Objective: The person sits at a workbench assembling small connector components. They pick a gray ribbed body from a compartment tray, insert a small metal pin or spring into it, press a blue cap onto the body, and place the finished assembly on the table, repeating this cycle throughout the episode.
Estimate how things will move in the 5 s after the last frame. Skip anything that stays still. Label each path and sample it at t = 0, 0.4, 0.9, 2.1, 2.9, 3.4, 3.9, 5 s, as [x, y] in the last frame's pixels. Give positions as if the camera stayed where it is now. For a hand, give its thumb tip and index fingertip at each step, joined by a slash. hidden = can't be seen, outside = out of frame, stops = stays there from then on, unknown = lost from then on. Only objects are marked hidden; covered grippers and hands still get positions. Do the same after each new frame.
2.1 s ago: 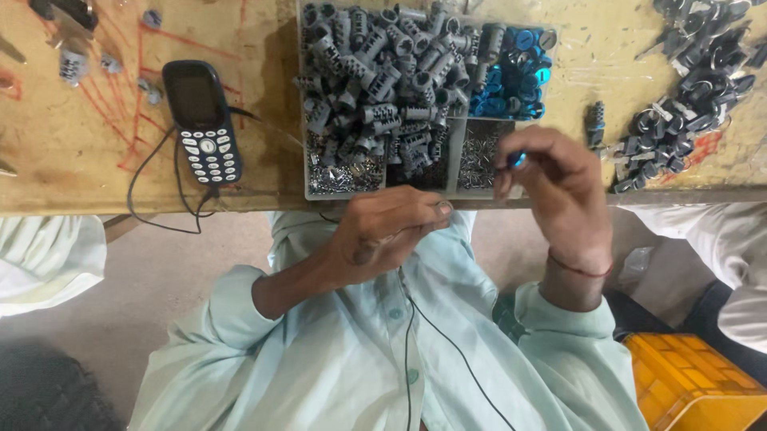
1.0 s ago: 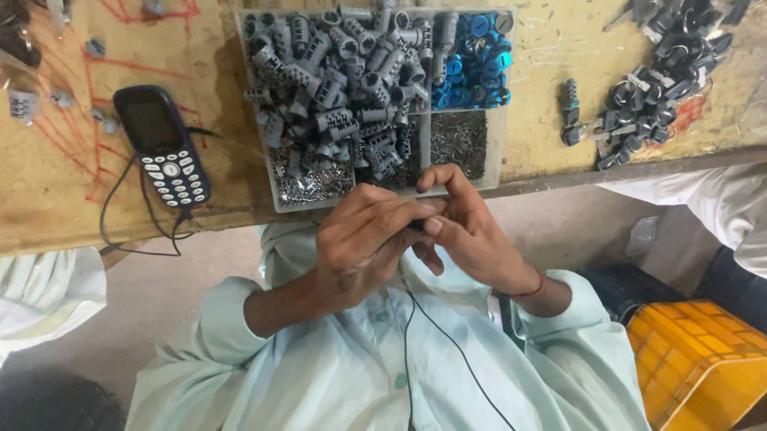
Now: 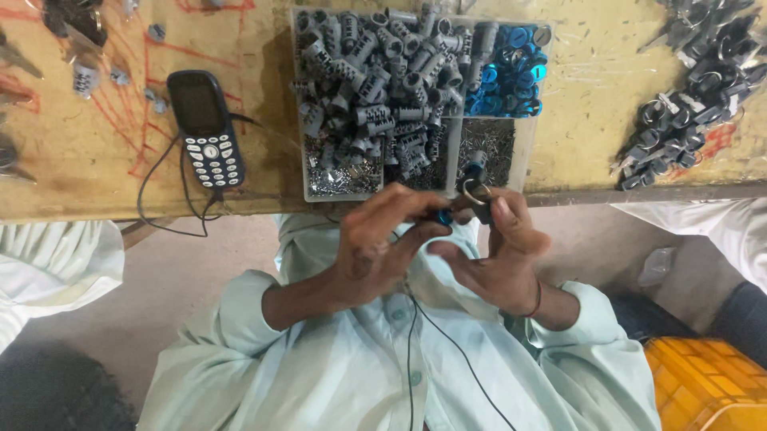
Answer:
key pair with gray lock cylinder: [475, 192] [441, 211] hidden hidden hidden hidden hidden hidden
left hand: [441, 225]/[441, 196] [433, 234]/[434, 206] [362, 213]/[350, 211] [342, 189]/[336, 174] [424, 229]/[439, 208] [413, 237]/[425, 211] [415, 223]/[417, 215] [429, 231]/[431, 220]
right hand: [446, 241]/[493, 205] [443, 249]/[456, 207] [488, 174]/[495, 163] [452, 180]/[451, 171] [445, 226]/[450, 214] [443, 232]/[448, 218] [480, 175]/[485, 166] [491, 166]/[496, 155]

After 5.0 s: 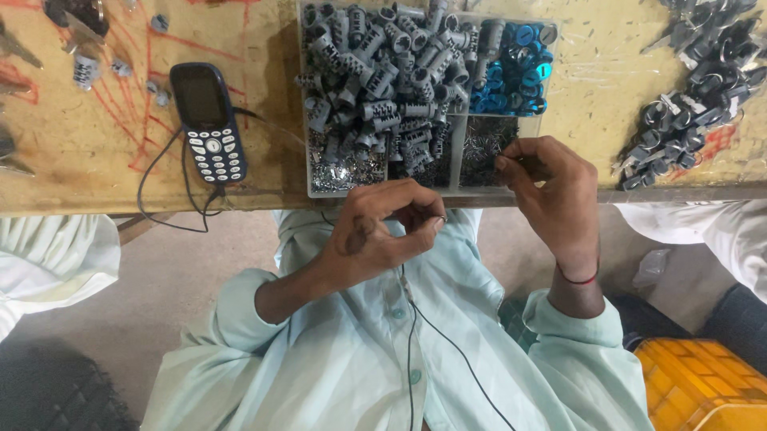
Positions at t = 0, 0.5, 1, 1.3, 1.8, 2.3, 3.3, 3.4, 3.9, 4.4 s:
gray ribbed cylinder body: hidden hidden hidden hidden [430, 166] [454, 205] [444, 209] [441, 208] [445, 200] [436, 222]
left hand: [435, 225]/[437, 214] [437, 219]/[437, 211] [434, 222]/[437, 211] [424, 232]/[426, 225] [434, 242]/[434, 237] [430, 228]/[432, 223] [441, 224]/[441, 194] [430, 220]/[433, 199] [428, 212]/[434, 195] [349, 146]/[445, 154]
right hand: [498, 161]/[503, 150] [480, 183]/[487, 170] [450, 226]/[459, 215] [436, 231]/[445, 209] [412, 167]/[428, 150] [454, 213]/[453, 189] [438, 218]/[457, 198] [432, 222]/[449, 200] [447, 215]/[461, 195] [449, 217]/[436, 200]

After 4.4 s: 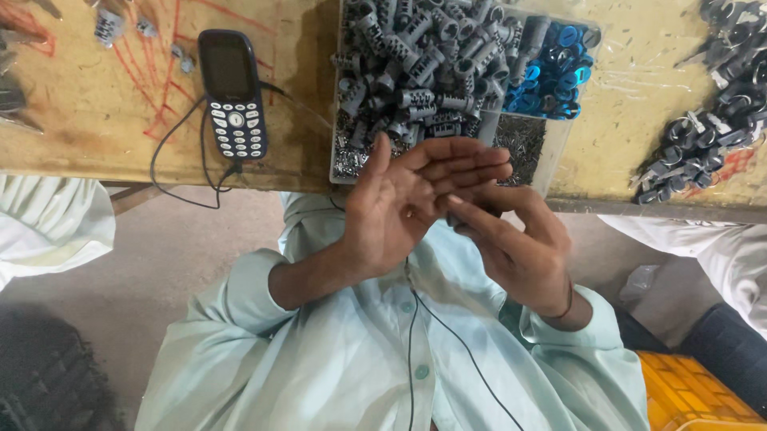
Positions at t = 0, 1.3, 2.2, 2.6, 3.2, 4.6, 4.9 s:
gray ribbed cylinder body: [455, 220] [459, 200] [487, 207] [471, 210] [452, 197] [466, 212] [463, 215]
left hand: [377, 135]/[474, 152] [448, 202]/[451, 198] [457, 218]/[462, 214] [455, 216]/[447, 213] [448, 198]/[449, 189] [459, 222]/[460, 222] [466, 231]/[484, 195]
right hand: [468, 216]/[459, 198] [464, 210]/[470, 191] [486, 209]/[495, 186] [481, 197]/[481, 191] [479, 205]/[469, 190] [490, 217]/[490, 206] [483, 214]/[489, 197]

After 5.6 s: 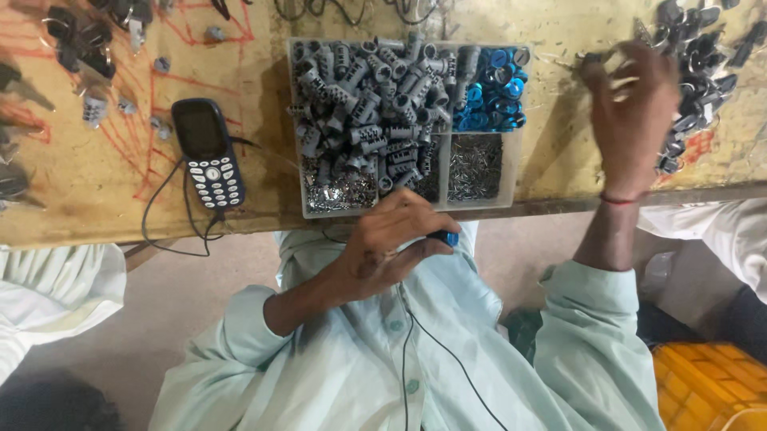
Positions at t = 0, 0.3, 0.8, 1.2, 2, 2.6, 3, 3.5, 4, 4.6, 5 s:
gray ribbed cylinder body: [436, 236] [434, 233] [427, 243] [419, 254] [484, 184] [552, 110] stops
blue cap: [451, 238] [444, 234] [432, 229] [436, 258] [494, 192] [555, 122] stops
pair of black-headed keys: [593, 62] [672, 93] [478, 229] [453, 257] [462, 232] [558, 146] stops
left hand: [448, 253]/[452, 230] [444, 246]/[448, 221] [424, 231]/[432, 209] [435, 266]/[436, 246] [441, 252]/[444, 216] [337, 218]/[340, 205] [341, 217]/[337, 210] [338, 212]/[342, 197] [340, 211]/[338, 198] [409, 222]/[412, 207] [425, 216]/[435, 201]
right hand: [614, 69]/[627, 60] [634, 102]/[648, 95] [488, 233]/[463, 194] [486, 275]/[448, 221] [475, 244]/[465, 187] [434, 192]/[441, 181] [436, 193]/[445, 183] [434, 191]/[442, 183] [438, 198]/[441, 189] [448, 198]/[449, 197] [452, 207]/[441, 208]

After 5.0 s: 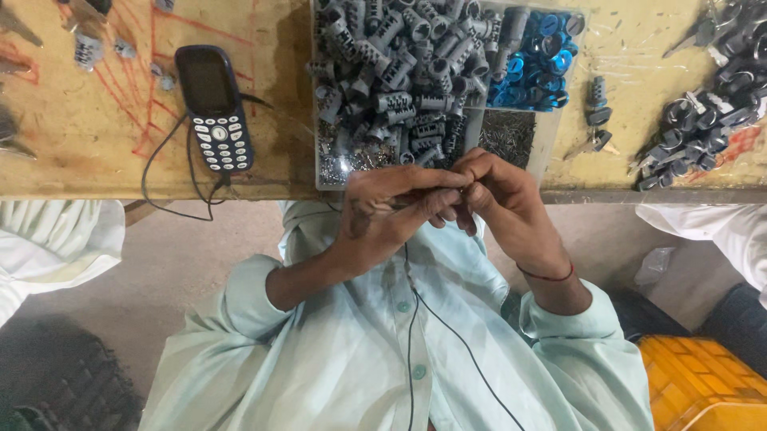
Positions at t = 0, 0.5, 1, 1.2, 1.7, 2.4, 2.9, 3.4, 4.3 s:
left hand: [447, 196]/[459, 180] [440, 221]/[444, 210] [439, 204]/[439, 195] [439, 207]/[436, 198] [450, 218]/[456, 210] [447, 218]/[453, 203] [429, 238]/[433, 233] [440, 234]/[443, 228] [441, 221]/[436, 219]
right hand: [475, 188]/[462, 188] [457, 207]/[461, 183] [512, 164]/[516, 158] [501, 177]/[506, 169] [467, 226]/[473, 215] [462, 214]/[476, 203] [453, 216]/[458, 196] [478, 146]/[485, 127] [462, 213]/[463, 192]

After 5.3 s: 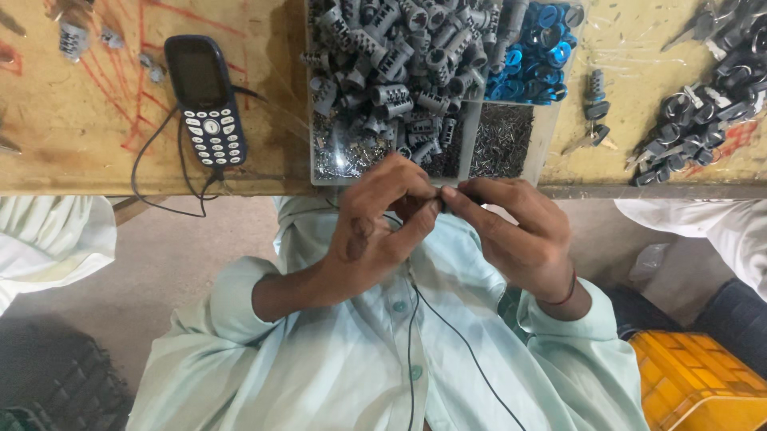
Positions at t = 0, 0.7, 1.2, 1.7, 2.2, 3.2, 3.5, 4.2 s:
gray ribbed cylinder body: [597, 83] [597, 83] [597, 83] [597, 83] [597, 83] [594, 107] [592, 105] hidden
pair of black-headed keys: [597, 125] [597, 125] [597, 125] [597, 125] [597, 125] [606, 133] [601, 127] [488, 208]
gray ribbed cylinder body: [440, 200] [450, 200] [458, 200] [457, 201] [455, 198] [445, 208] [454, 216] hidden
left hand: [438, 207]/[430, 205] [441, 232]/[446, 215] [445, 218]/[446, 211] [447, 217]/[446, 213] [445, 211]/[439, 212] [454, 224]/[464, 196] [461, 233]/[472, 204] [448, 220]/[466, 197]
right hand: [474, 211]/[453, 198] [526, 71]/[537, 60] [483, 220]/[475, 199] [486, 216]/[472, 185] [469, 204]/[462, 193] [635, 150]/[643, 149] [635, 124]/[658, 103] [507, 221]/[502, 199]

